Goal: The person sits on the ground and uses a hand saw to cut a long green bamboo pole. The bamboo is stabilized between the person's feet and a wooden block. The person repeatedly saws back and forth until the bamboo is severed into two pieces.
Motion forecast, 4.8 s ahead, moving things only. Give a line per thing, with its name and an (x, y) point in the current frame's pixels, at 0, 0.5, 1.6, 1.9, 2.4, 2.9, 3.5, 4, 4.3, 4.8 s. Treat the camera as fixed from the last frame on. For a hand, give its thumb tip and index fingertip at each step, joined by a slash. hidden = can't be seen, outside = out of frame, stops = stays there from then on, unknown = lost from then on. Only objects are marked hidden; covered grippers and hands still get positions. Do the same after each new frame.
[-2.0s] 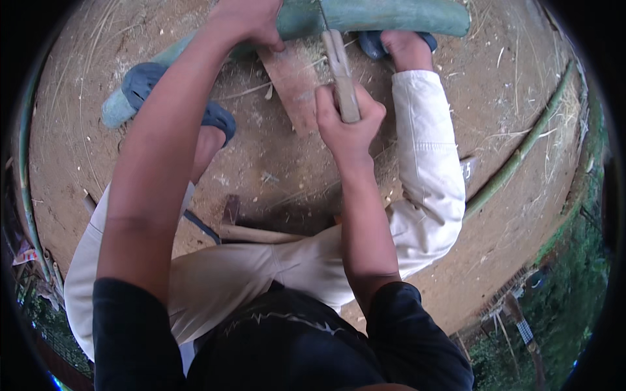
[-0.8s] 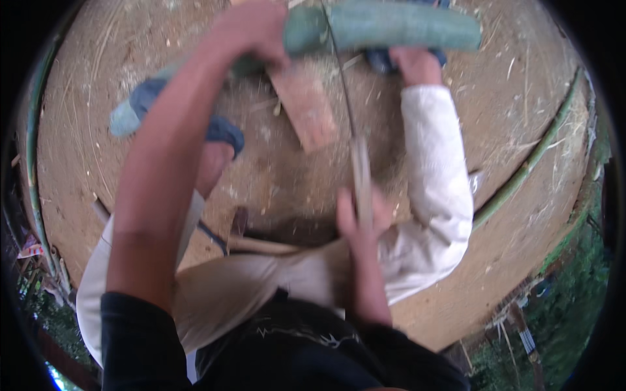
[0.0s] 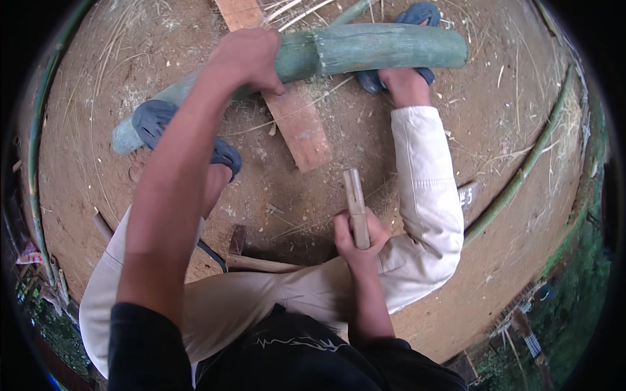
hand saw with wooden handle: (347, 164) (327, 79) (327, 59) (329, 74) (346, 135) (338, 115) (332, 77) (331, 63) (331, 41) (344, 175)
thick green bamboo pole: (293, 56) (294, 52) (293, 53) (285, 53) (284, 55) (281, 57) (287, 53) (289, 52) (292, 55) (281, 64)
left hand: (273, 81)/(264, 50) (273, 79)/(269, 41) (279, 83)/(272, 45) (287, 74)/(267, 28) (250, 34)/(215, 41) (233, 42)/(215, 44) (232, 40)/(215, 44) (231, 40)/(213, 45) (238, 51)/(222, 46) (234, 54)/(219, 50)
right hand: (334, 168)/(339, 172) (323, 122)/(326, 127) (336, 130)/(338, 133) (336, 149)/(336, 151) (348, 210)/(348, 213) (339, 188)/(339, 190) (336, 166)/(340, 176) (331, 162)/(338, 168) (335, 162)/(342, 179) (340, 243)/(342, 247)

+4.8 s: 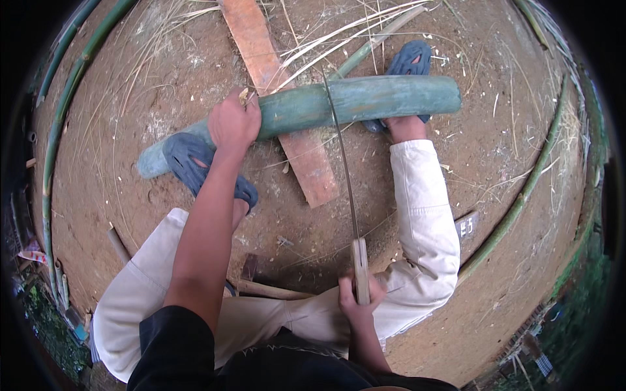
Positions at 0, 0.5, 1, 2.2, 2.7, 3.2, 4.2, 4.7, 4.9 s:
hand saw with wooden handle: (352, 210) (357, 199) (355, 185) (336, 75) (330, 55) (459, 64) (358, 163) (337, 85) (337, 102)
thick green bamboo pole: (298, 108) (304, 102) (302, 93) (304, 86) (298, 87) (294, 95) (301, 85) (300, 86) (302, 107)
left hand: (257, 95)/(244, 90) (256, 89)/(240, 85) (244, 84)/(225, 79) (259, 75)/(252, 78) (266, 74)/(262, 78) (261, 75)/(254, 78) (258, 70)/(250, 72) (258, 70)/(249, 73) (263, 79)/(255, 83)
right hand: (347, 270)/(348, 274) (349, 234)/(350, 239) (344, 239)/(346, 242) (339, 131)/(343, 141) (338, 113)/(342, 124) (435, 128)/(421, 143) (353, 226)/(354, 231) (349, 182)/(350, 187) (341, 163)/(342, 172)

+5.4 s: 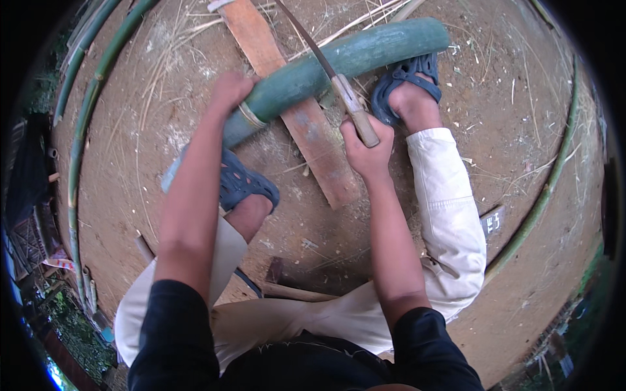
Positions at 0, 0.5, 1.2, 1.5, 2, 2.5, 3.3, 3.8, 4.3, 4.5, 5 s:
hand saw with wooden handle: (326, 65) (327, 60) (346, 90) (349, 88) (366, 122) (352, 98) (378, 161) (337, 53) (350, 48) (389, 131) (364, 83)
thick green bamboo pole: (295, 82) (300, 82) (290, 89) (291, 88) (299, 85) (303, 81) (288, 89) (292, 73) (314, 70) (302, 71) (303, 69)
left hand: (259, 79)/(248, 84) (309, 95)/(290, 62) (312, 103)/(293, 71) (312, 103)/(293, 73) (308, 104)/(290, 73) (309, 101)/(291, 70) (307, 101)/(288, 76) (308, 99)/(290, 75) (315, 90)/(298, 61) (314, 94)/(295, 66) (309, 79)/(287, 56)
right hand: (349, 123)/(348, 125) (346, 118)/(345, 120) (363, 148)/(362, 151) (361, 151)/(359, 152) (382, 189)/(381, 189) (371, 165)/(374, 176) (369, 175)/(373, 183) (371, 159)/(374, 169) (368, 117)/(372, 125) (387, 162)/(388, 162) (383, 152)/(381, 147)

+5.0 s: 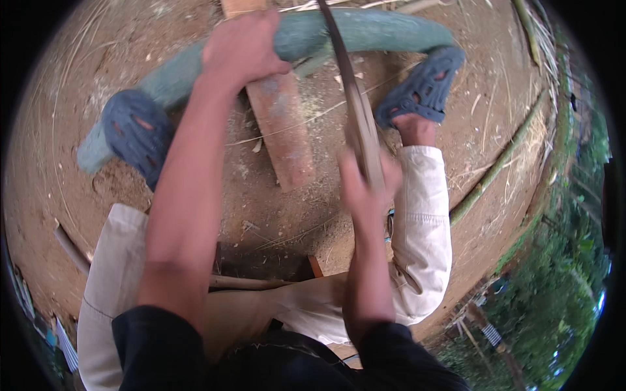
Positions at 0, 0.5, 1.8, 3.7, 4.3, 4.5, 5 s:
hand saw with wooden handle: (348, 78) (332, 49) (323, 57) (334, 25) (335, 78) (350, 149) (342, 62)
thick green bamboo pole: (279, 39) (273, 45) (279, 49) (272, 38) (263, 40) (271, 41) (272, 32)
left hand: (282, 53)/(265, 19) (275, 69)/(264, 34) (271, 75)/(263, 35) (279, 72)/(273, 24) (275, 70)/(268, 25) (276, 71)/(270, 26) (273, 59)/(270, 18)
right hand: (349, 154)/(347, 147) (323, 109)/(323, 115) (319, 116)/(319, 119) (337, 108)/(341, 119) (332, 158)/(327, 169) (343, 218)/(340, 229) (347, 151)/(349, 157)

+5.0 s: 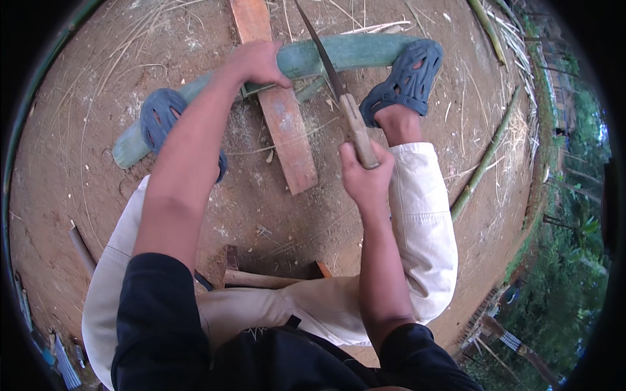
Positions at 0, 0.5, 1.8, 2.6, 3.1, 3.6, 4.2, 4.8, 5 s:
hand saw with wooden handle: (335, 79) (373, 116) (326, 156) (347, 148) (401, 9) (339, 166) outside (406, 165) (349, 140)
thick green bamboo pole: (282, 64) (274, 62) (272, 68) (274, 71) (264, 71) (269, 78) (278, 77) (272, 82) (277, 80)
left hand: (284, 84)/(279, 53) (286, 81)/(276, 49) (271, 92)/(269, 56) (274, 95)/(269, 59) (281, 96)/(274, 61) (283, 100)/(279, 65) (286, 103)/(276, 64) (278, 103)/(271, 67) (276, 103)/(268, 65)
right hand: (344, 143)/(346, 149) (387, 195)/(385, 205) (323, 221)/(322, 219) (353, 218)/(351, 224) unknown

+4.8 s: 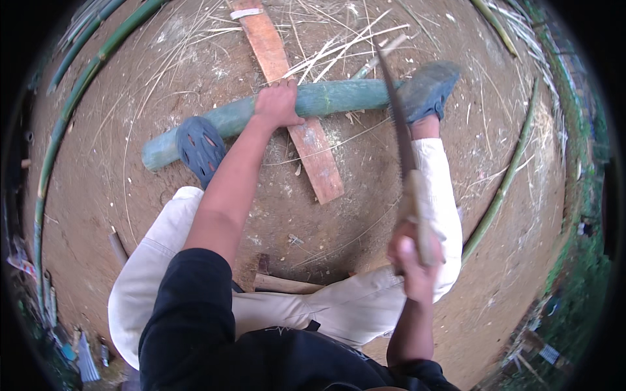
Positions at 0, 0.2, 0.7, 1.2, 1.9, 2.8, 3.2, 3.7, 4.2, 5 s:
hand saw with wooden handle: (405, 152) (358, 141) (340, 128) (338, 124) (344, 161) (336, 129) (341, 136) (326, 94) (325, 91) (327, 108)
right hand: (405, 235)/(399, 227) (356, 207)/(353, 211) (338, 181)/(341, 184) (337, 162)/(341, 172) (348, 209)/(352, 217) (338, 176)/(338, 187) (342, 174)/(344, 185) (327, 130)/(329, 141) (329, 128)/(332, 141) (326, 147)/(325, 156)

